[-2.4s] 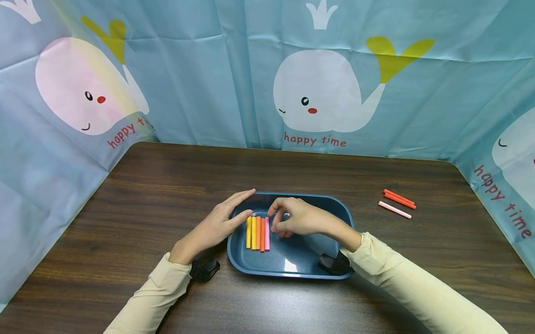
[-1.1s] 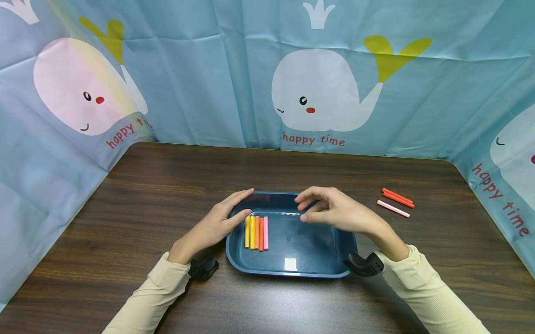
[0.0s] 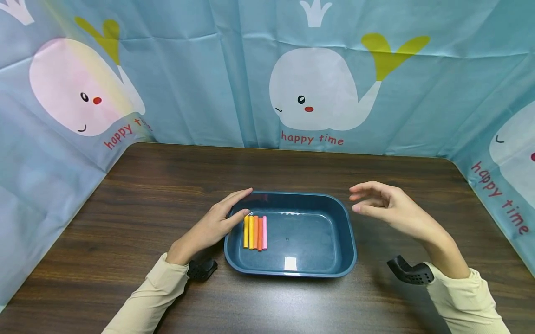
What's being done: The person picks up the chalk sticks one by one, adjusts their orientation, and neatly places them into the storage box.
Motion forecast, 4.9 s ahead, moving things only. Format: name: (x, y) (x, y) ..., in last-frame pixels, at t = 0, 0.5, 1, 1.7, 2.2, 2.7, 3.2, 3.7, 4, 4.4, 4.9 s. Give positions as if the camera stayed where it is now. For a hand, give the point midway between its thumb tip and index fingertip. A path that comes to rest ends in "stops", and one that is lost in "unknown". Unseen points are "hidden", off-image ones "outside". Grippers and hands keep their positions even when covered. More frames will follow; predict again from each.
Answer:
pink chalk stick: (391, 207) (391, 207) (391, 207) (391, 207) (389, 211) (380, 207) (375, 208) (370, 206) (368, 205) (361, 207) (346, 203)
right hand: (348, 201) (373, 199) (384, 201) (383, 206) (380, 210) (375, 207) (368, 207) (364, 203) (363, 201) (356, 201) (341, 196)

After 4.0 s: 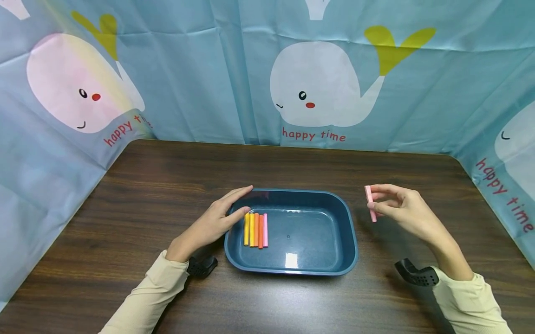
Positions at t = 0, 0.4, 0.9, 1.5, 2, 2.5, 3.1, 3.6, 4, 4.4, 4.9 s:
pink chalk stick: (370, 203) (364, 205) (349, 202) (326, 200) (309, 198) (297, 195) (282, 207) (276, 216) (274, 224) (274, 226) (272, 229)
right hand: (365, 198) (358, 199) (343, 194) (317, 194) (301, 192) (287, 190) (271, 200) (263, 211) (262, 217) stops

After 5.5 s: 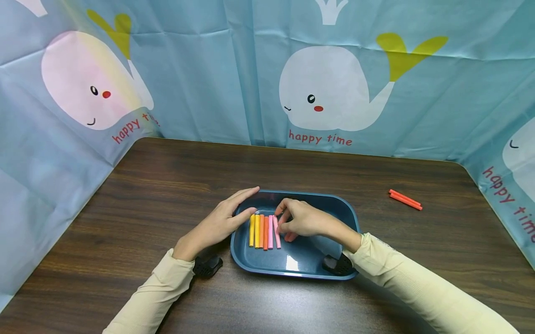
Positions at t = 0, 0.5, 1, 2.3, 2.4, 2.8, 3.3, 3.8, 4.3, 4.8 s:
right hand: (270, 225) (271, 223) (284, 210) (332, 195) (336, 195) (350, 196) (365, 197) (381, 200) (393, 200) (398, 197)

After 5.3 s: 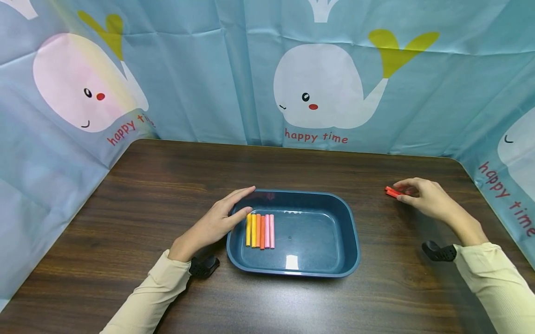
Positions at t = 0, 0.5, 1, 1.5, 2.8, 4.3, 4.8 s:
red chalk stick: (401, 193) (401, 193) (402, 194) (401, 194) (388, 191) (350, 191) (328, 190)
right hand: (393, 192) (392, 193) (391, 195) (392, 193) (380, 185) (340, 183) (320, 181)

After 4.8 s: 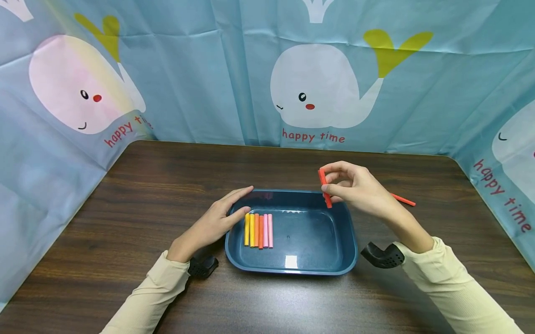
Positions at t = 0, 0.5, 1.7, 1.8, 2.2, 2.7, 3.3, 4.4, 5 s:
red chalk stick: (325, 188) (309, 192) (282, 211) (282, 215) (280, 221) (280, 227) (278, 231) stops
right hand: (317, 180) (301, 185) (272, 205) (271, 207) (269, 215) (269, 221) (270, 223) (273, 216) (287, 205)

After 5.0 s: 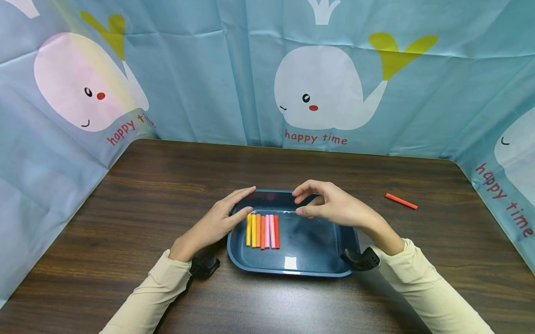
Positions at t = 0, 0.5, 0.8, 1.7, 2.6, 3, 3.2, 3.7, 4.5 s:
red chalk stick: (401, 201) (401, 201) (401, 201) (401, 201) (401, 201) (401, 201) (400, 201) (398, 199) (381, 193)
right hand: (290, 206) (304, 198) (320, 193) (364, 189) (386, 191) (389, 197) (390, 199) (390, 198) (373, 188)

